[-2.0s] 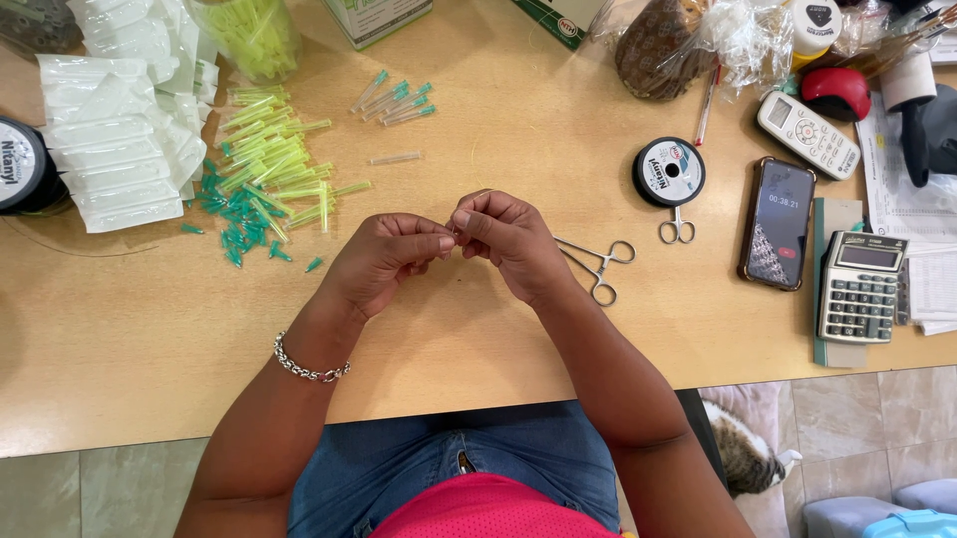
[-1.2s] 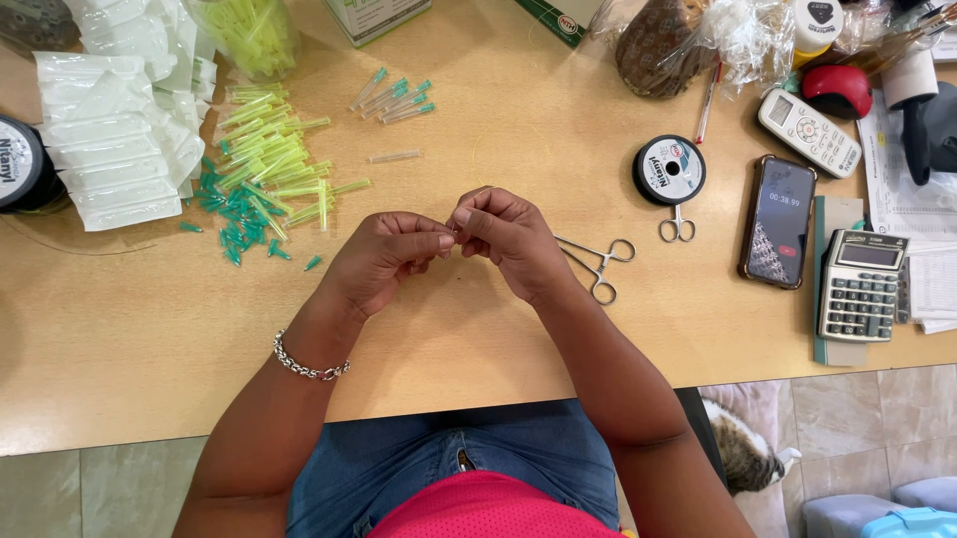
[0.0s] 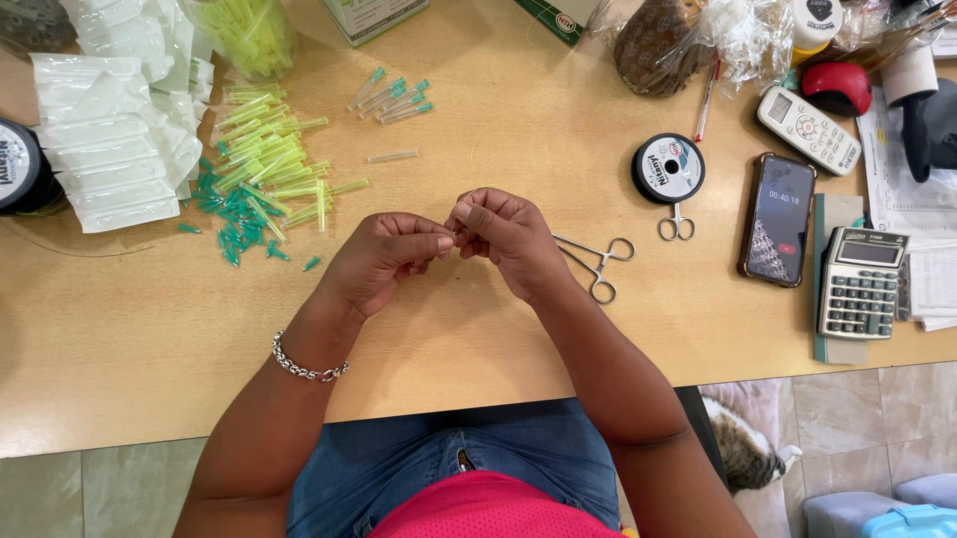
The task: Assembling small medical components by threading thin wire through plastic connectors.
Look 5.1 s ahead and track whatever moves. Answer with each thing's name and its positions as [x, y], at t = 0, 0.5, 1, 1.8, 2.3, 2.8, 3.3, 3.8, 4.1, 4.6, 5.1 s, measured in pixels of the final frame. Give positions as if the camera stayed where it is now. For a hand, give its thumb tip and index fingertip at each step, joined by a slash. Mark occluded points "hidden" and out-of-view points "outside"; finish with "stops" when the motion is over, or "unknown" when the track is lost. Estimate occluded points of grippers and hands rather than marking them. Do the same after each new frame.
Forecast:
steel forceps: [573, 250] [547, 234] [570, 252] [497, 292] [470, 274] [472, 273] [474, 271] [477, 269] [473, 270] [464, 286] [467, 270]
thin yellow line with needle tip: [455, 236] [431, 213] [428, 203] [447, 219] [463, 234] [466, 237] [465, 237] [465, 241] [465, 238] [445, 220] [458, 243]
left hand: [447, 244]/[450, 237] [425, 213]/[428, 209] [422, 202]/[421, 200] [447, 224]/[444, 217] [459, 240]/[459, 233] [457, 248]/[457, 238] [457, 246]/[460, 240] [456, 250]/[457, 241] [456, 246]/[457, 241] [436, 220]/[442, 217] [453, 250]/[457, 245]
right hand: [460, 206]/[457, 213] [537, 246]/[539, 219] [607, 319]/[616, 268] [504, 407]/[473, 359] [517, 375]/[450, 348] [518, 370]/[458, 349] [488, 361]/[470, 359] [479, 356]/[475, 363] [522, 362]/[458, 358] [505, 383]/[447, 369] [538, 351]/[453, 357]

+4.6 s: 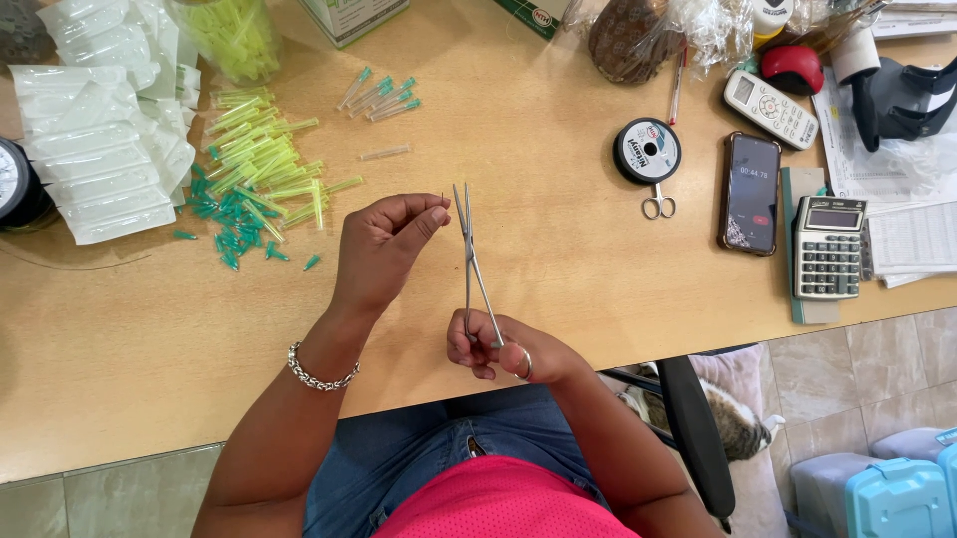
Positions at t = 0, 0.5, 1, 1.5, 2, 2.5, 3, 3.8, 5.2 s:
steel forceps: [473, 269] [474, 253] [476, 256] [472, 254] [471, 254] [475, 254] [474, 255] [505, 287] [508, 296]
thin yellow line with needle tip: [450, 206] [464, 228] [464, 229] [460, 226] [459, 226] [462, 228] [462, 228] [453, 231] [460, 248]
left hand: [442, 207]/[447, 204] [459, 235]/[463, 230] [458, 235]/[461, 231] [455, 233]/[456, 229] [452, 233]/[455, 228] [454, 237]/[458, 229] [452, 238]/[455, 228] [450, 237]/[449, 229] [456, 257]/[458, 246]
right hand: [521, 355]/[459, 351] [550, 323]/[465, 339] [544, 324]/[467, 343] [538, 317]/[477, 343] [519, 320]/[487, 343] [534, 317]/[487, 344] [529, 318]/[490, 346] [531, 373]/[543, 357] [517, 370]/[544, 354]

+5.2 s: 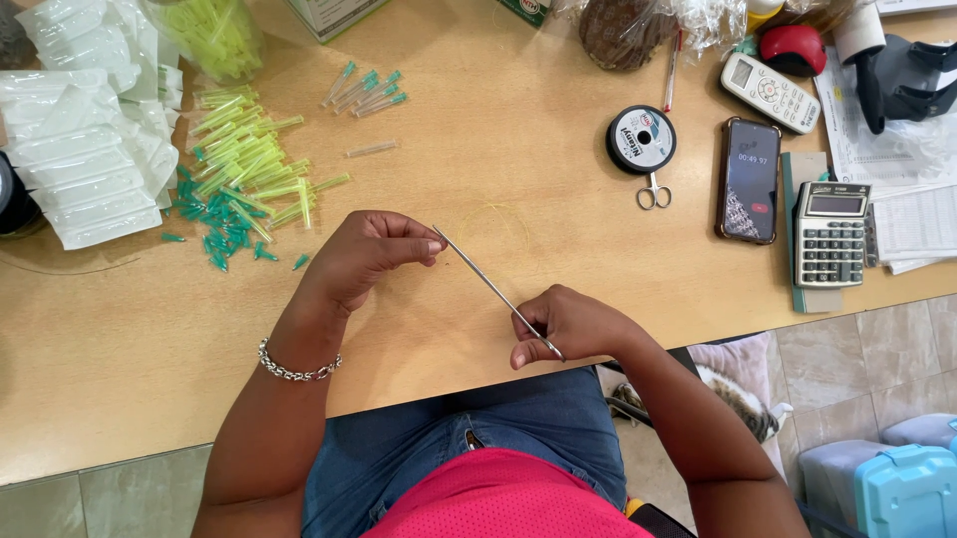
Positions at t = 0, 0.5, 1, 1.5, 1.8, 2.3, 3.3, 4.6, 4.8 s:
steel forceps: [495, 290] [557, 297] [575, 189] [548, 184] stops
thin yellow line with needle tip: [446, 242] [377, 189] [392, 188] [415, 203] [421, 203] [426, 197] [413, 190] [422, 193] [394, 172]
left hand: [441, 251]/[444, 240] [377, 191]/[372, 178] [396, 190]/[387, 179] [414, 208]/[411, 196] [418, 216]/[417, 206] [417, 217]/[426, 203] [407, 198]/[411, 176] [410, 213]/[419, 192] [394, 185]/[396, 160]
right hand: [507, 364]/[536, 347] [587, 370]/[587, 305] [600, 246]/[613, 216] [442, 188]/[424, 169] [422, 181]/[427, 186] [427, 185]/[425, 181] [419, 199]/[415, 204] [431, 191]/[429, 191] [418, 209]/[417, 210]

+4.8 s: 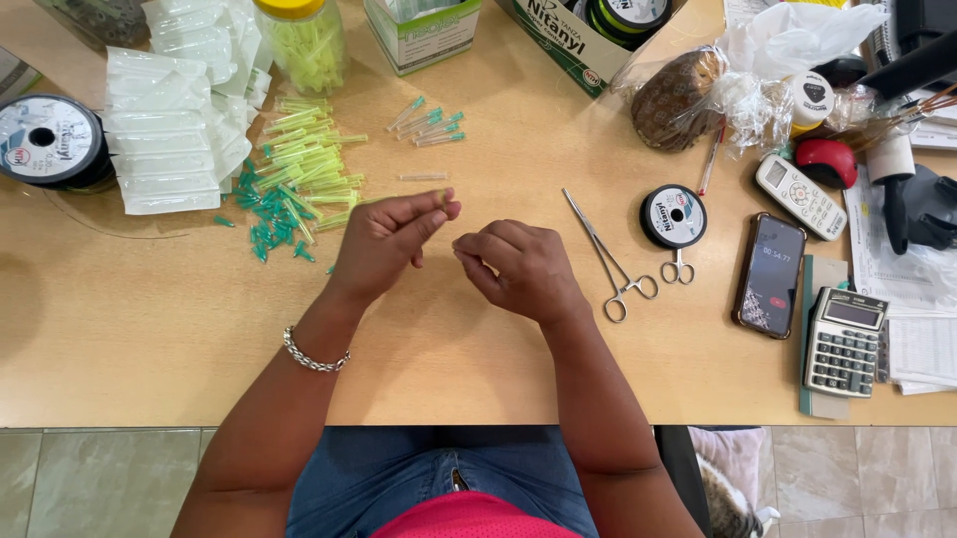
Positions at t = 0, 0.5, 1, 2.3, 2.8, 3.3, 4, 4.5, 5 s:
clear plastic needle cap: [422, 176] [422, 176] [422, 176] [422, 176] [422, 176] [422, 176] [422, 176] [442, 194] [465, 215]
thin yellow line with needle tip: [450, 208] [447, 211] [459, 213] [461, 267] [465, 233] [460, 241] [460, 235] [488, 211] [481, 216]
left hand: [446, 219]/[453, 197] [446, 226]/[453, 201] [453, 229]/[468, 221] [458, 260]/[456, 223] [460, 238]/[458, 228] [456, 244]/[458, 242] [456, 235]/[453, 236] [441, 184]/[437, 178] [461, 219]/[472, 213]
right hand: [465, 246]/[464, 246] [468, 232]/[465, 235] [476, 228]/[470, 230] [460, 254]/[460, 249] [470, 227]/[474, 229] [449, 256]/[448, 212] [470, 230]/[466, 230] [497, 206]/[496, 209] [491, 211]/[491, 215]

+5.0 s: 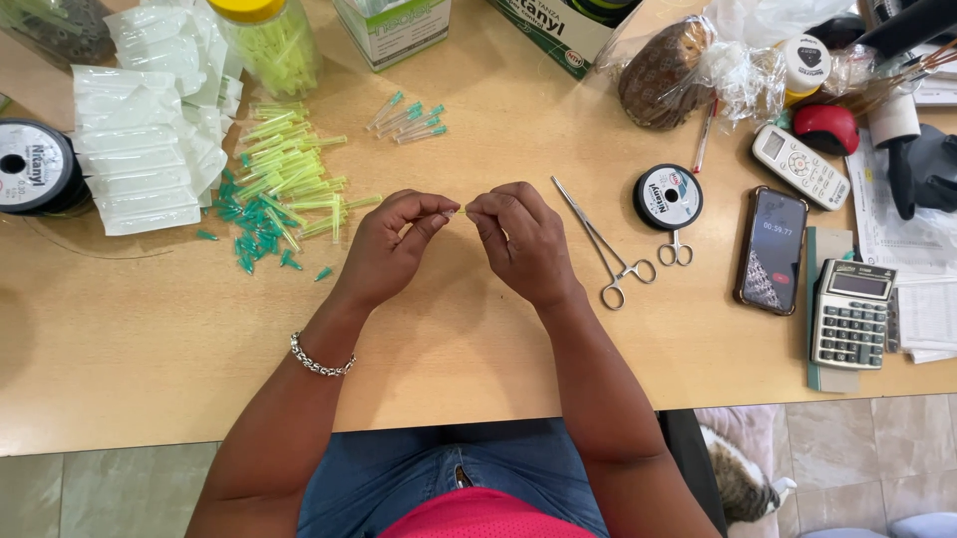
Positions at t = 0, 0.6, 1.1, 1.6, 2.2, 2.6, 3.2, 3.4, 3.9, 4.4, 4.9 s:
clear plastic needle cap: [449, 211] [451, 215] [449, 223] [444, 215] [446, 219] [446, 221] [448, 226] [450, 226] [453, 239] [454, 238] [453, 230]
left hand: [445, 215]/[455, 208] [446, 216]/[455, 212] [445, 219]/[451, 220] [441, 217]/[454, 208] [444, 221]/[450, 227] [446, 222]/[453, 229] [449, 228]/[452, 237] [451, 227]/[453, 237] [449, 244]/[451, 246] [450, 247]/[453, 247] [442, 238]/[460, 228]
right hand: [474, 205]/[474, 210] [467, 210]/[465, 212] [453, 223]/[450, 204] [464, 213]/[459, 199] [469, 211]/[469, 201] [467, 218]/[490, 217] [453, 229]/[450, 210] [452, 232]/[451, 216] [456, 240]/[455, 223] [455, 240]/[453, 226] [464, 234]/[462, 227]

